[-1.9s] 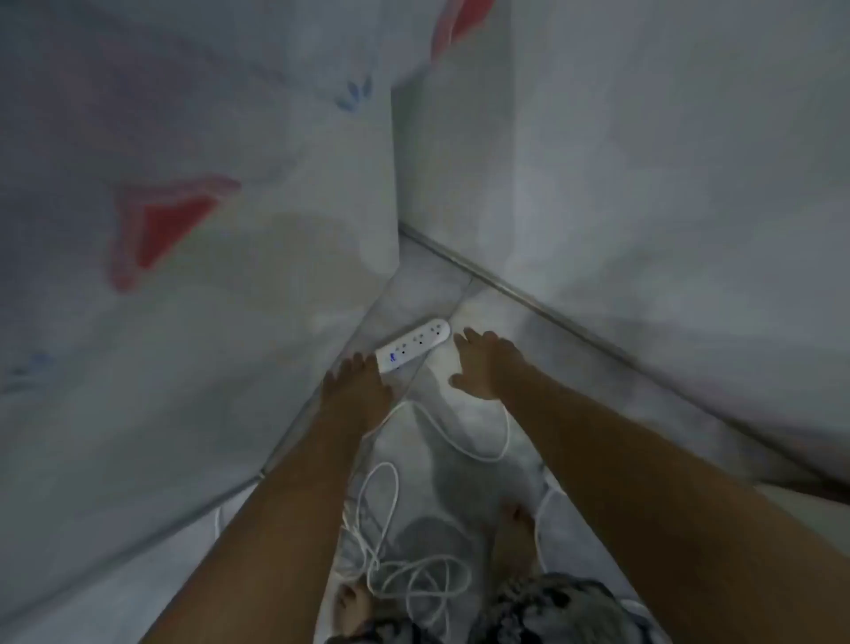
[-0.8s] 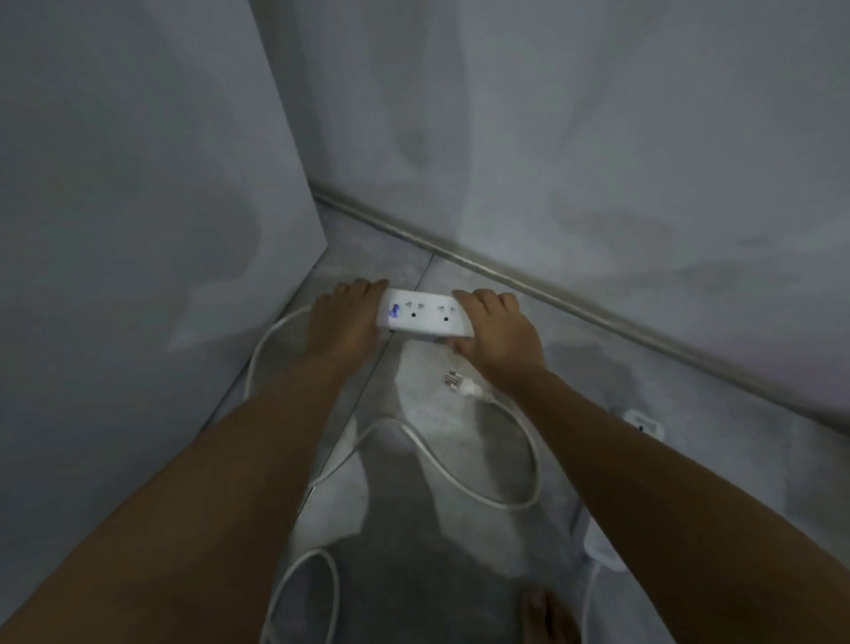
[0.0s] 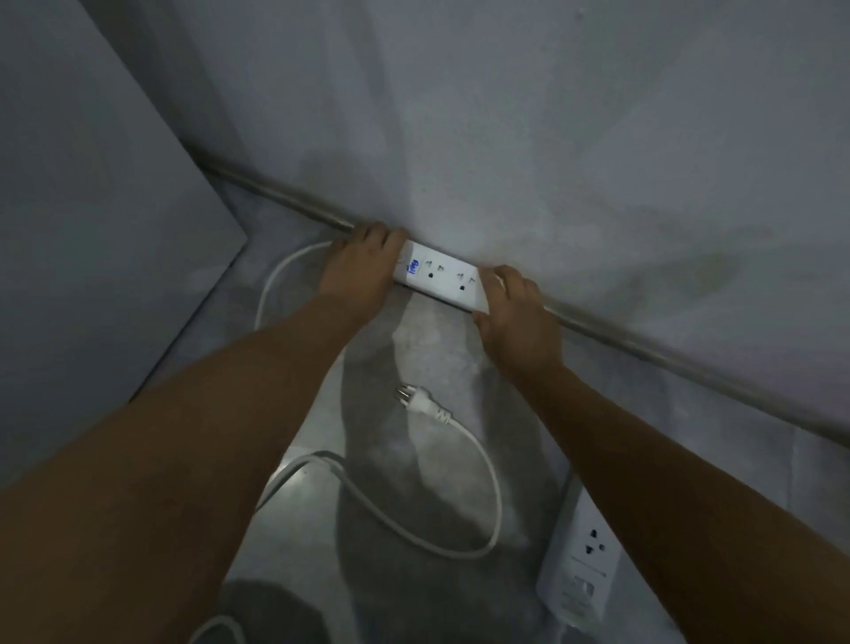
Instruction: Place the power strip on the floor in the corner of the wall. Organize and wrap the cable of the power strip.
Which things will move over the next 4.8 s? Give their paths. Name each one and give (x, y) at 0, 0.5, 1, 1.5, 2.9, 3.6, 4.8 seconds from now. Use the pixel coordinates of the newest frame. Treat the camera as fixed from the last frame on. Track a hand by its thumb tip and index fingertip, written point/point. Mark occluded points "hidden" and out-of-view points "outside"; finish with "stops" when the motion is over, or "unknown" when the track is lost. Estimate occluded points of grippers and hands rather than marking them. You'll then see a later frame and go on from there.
small white power strip with rounded ends: (442, 276) (448, 276) (431, 297) stops
long white power cable with plug: (319, 458) (319, 458) (319, 458) (334, 422) (300, 404) (340, 411) (334, 364)
left hand: (377, 273)/(394, 235) (372, 287)/(393, 243) (293, 405)/(249, 408) (301, 342)/(303, 339) (304, 267)/(297, 289) (305, 260)/(295, 246) (276, 348)/(278, 364)
right hand: (476, 315)/(485, 270) (481, 319)/(487, 289) (464, 317)/(454, 288) (362, 406)/(360, 421) (355, 349)/(356, 372) (312, 342)/(313, 344) (353, 251)/(347, 269)

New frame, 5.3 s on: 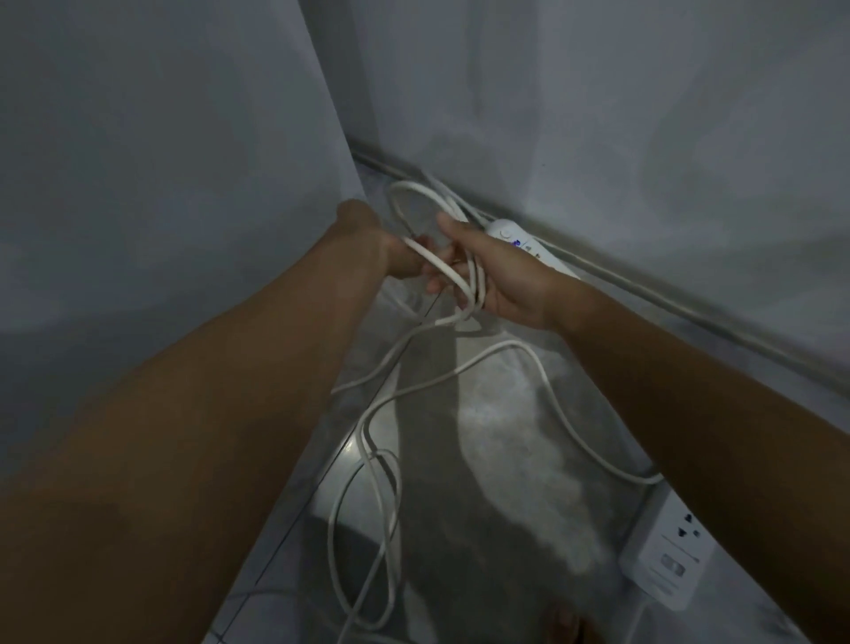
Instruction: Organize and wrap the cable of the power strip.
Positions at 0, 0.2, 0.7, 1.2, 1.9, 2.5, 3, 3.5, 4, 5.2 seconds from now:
long white power cable with plug: (445, 312) (456, 304) (446, 302) (433, 293) (431, 289) (434, 264) (446, 259) (456, 246) (441, 240) (410, 264)
right hand: (431, 223)/(424, 272) (423, 244)/(430, 276) (436, 211)/(448, 227) (442, 215)/(449, 238) (419, 243)/(428, 261) (468, 183)/(491, 198) (462, 196)/(477, 211) (454, 176)/(455, 196) (455, 148)/(467, 169) (438, 202)/(451, 226)

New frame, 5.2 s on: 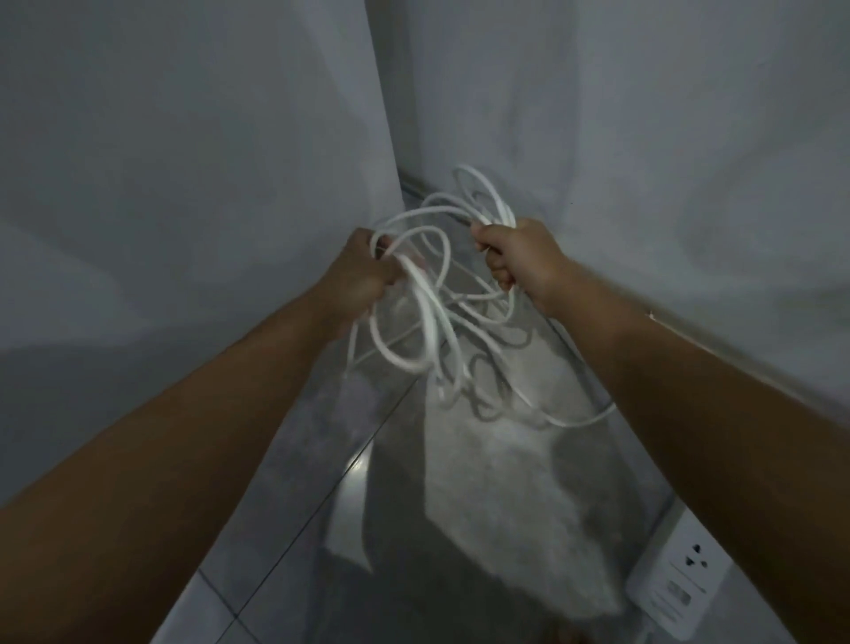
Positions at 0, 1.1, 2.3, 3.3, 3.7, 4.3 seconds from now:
small white power strip with rounded ends: (551, 263) (551, 263) (551, 263) (545, 341) (575, 301) (563, 296)
long white power cable with plug: (445, 279) (490, 281) (475, 258) (496, 266) (516, 224) (519, 220)
left hand: (424, 270)/(418, 256) (377, 301)/(393, 343) (409, 294)/(419, 301) (522, 379)/(539, 369) (565, 343)/(559, 327) (540, 328)/(548, 316)
right hand: (473, 228)/(484, 249) (500, 201)/(507, 206) (485, 194)/(490, 200) (476, 252)/(482, 266) (496, 230)/(509, 245) (508, 221)/(519, 223)

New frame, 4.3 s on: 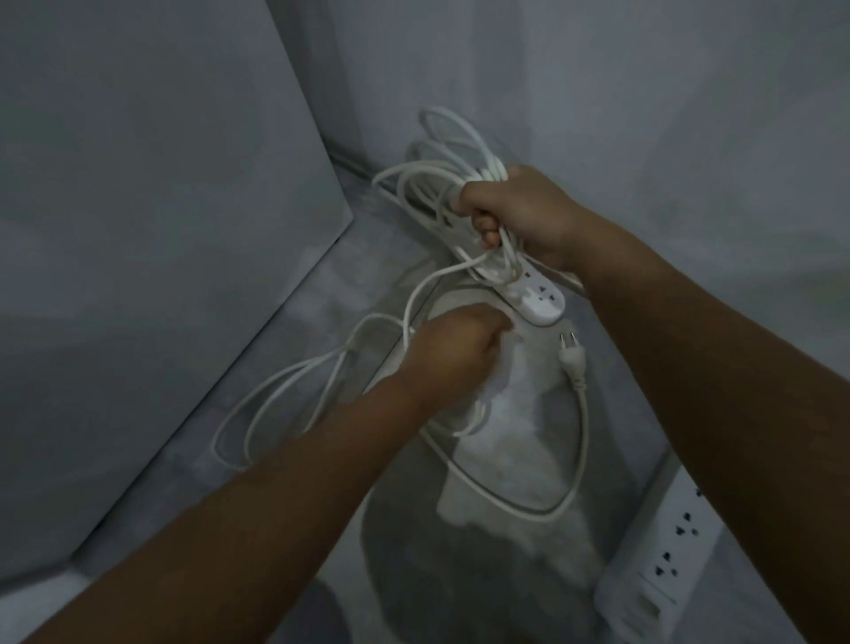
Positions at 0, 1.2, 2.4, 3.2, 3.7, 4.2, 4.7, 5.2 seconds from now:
long white power cable with plug: (465, 206) (433, 217) (422, 193) (430, 181) (417, 230) (426, 219) (399, 193) (392, 186)
left hand: (497, 326)/(507, 311) (374, 189)/(381, 191) (315, 417)/(323, 372) (276, 412)/(255, 443) (333, 225)/(335, 243) (401, 215)/(406, 198) (509, 398)/(472, 331) (436, 371)/(430, 362)
right hand: (453, 207)/(464, 209) (423, 248)/(418, 243) (411, 185)/(418, 192) (430, 177)/(436, 183) (410, 204)/(427, 217) (414, 190)/(395, 193) (384, 142)/(399, 152) (383, 124)/(405, 128)

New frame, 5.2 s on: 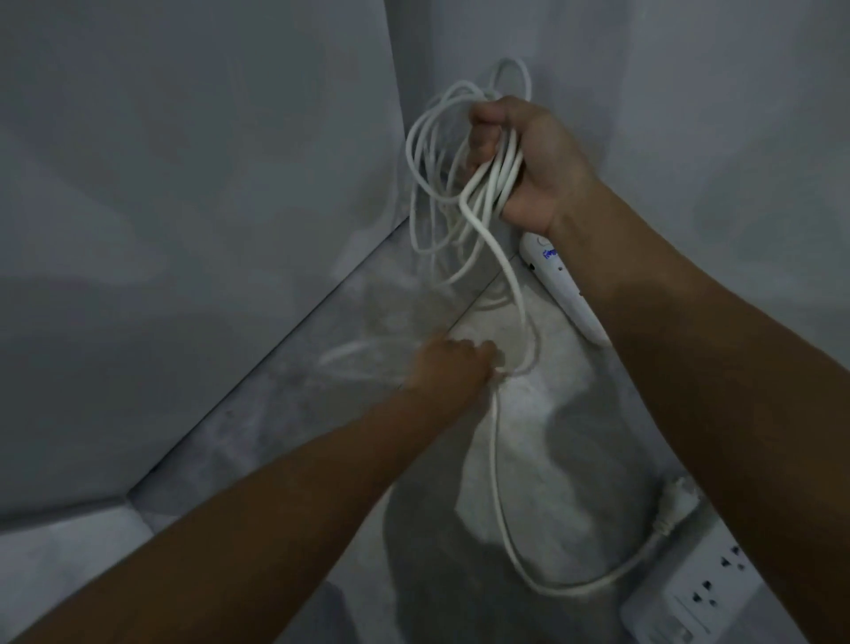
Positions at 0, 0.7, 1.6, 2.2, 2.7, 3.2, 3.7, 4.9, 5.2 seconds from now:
long white power cable with plug: (469, 179) (482, 216) (487, 186) (479, 197) (472, 193) (487, 198) (475, 207) (463, 188) (471, 197)
left hand: (483, 367)/(477, 357) (432, 173)/(463, 181) (459, 341)/(474, 371) (340, 315)/(328, 304) (424, 109)/(408, 138) (423, 415)/(408, 414) (404, 238)/(419, 237) (552, 349)/(564, 361) (435, 307)/(461, 316)
right hand: (472, 118)/(496, 123) (449, 191)/(463, 204) (486, 130)/(500, 135) (468, 183)/(477, 184) (467, 221)/(469, 228) (466, 177)/(475, 182) (448, 215)/(450, 219) (442, 195)/(442, 193) (469, 170)/(494, 170)

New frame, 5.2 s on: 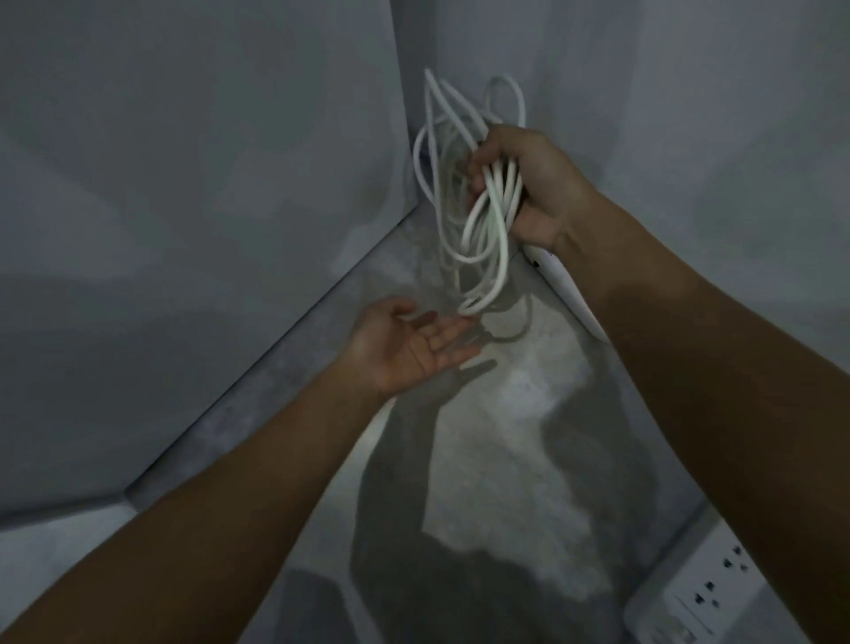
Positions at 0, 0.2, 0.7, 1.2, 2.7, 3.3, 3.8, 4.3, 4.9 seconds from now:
long white power cable with plug: (475, 193) (466, 202) (481, 220) (492, 230) (488, 235) (484, 235) (485, 236) (500, 233) (510, 232)
left hand: (436, 306)/(463, 314) (446, 206)/(504, 253) (471, 268)/(492, 266) (467, 286)/(478, 286) (463, 282)/(461, 291) (458, 284)/(475, 292) (458, 281)/(478, 285) (495, 252)/(476, 285) (462, 262)/(472, 270)
right hand: (473, 166)/(499, 165) (470, 190)/(491, 187) (474, 213)/(484, 215) (498, 234)/(495, 241) (504, 243)/(498, 247) (503, 244)/(503, 251) (493, 252)/(478, 247) (508, 246)/(489, 236) (525, 239)/(523, 240)

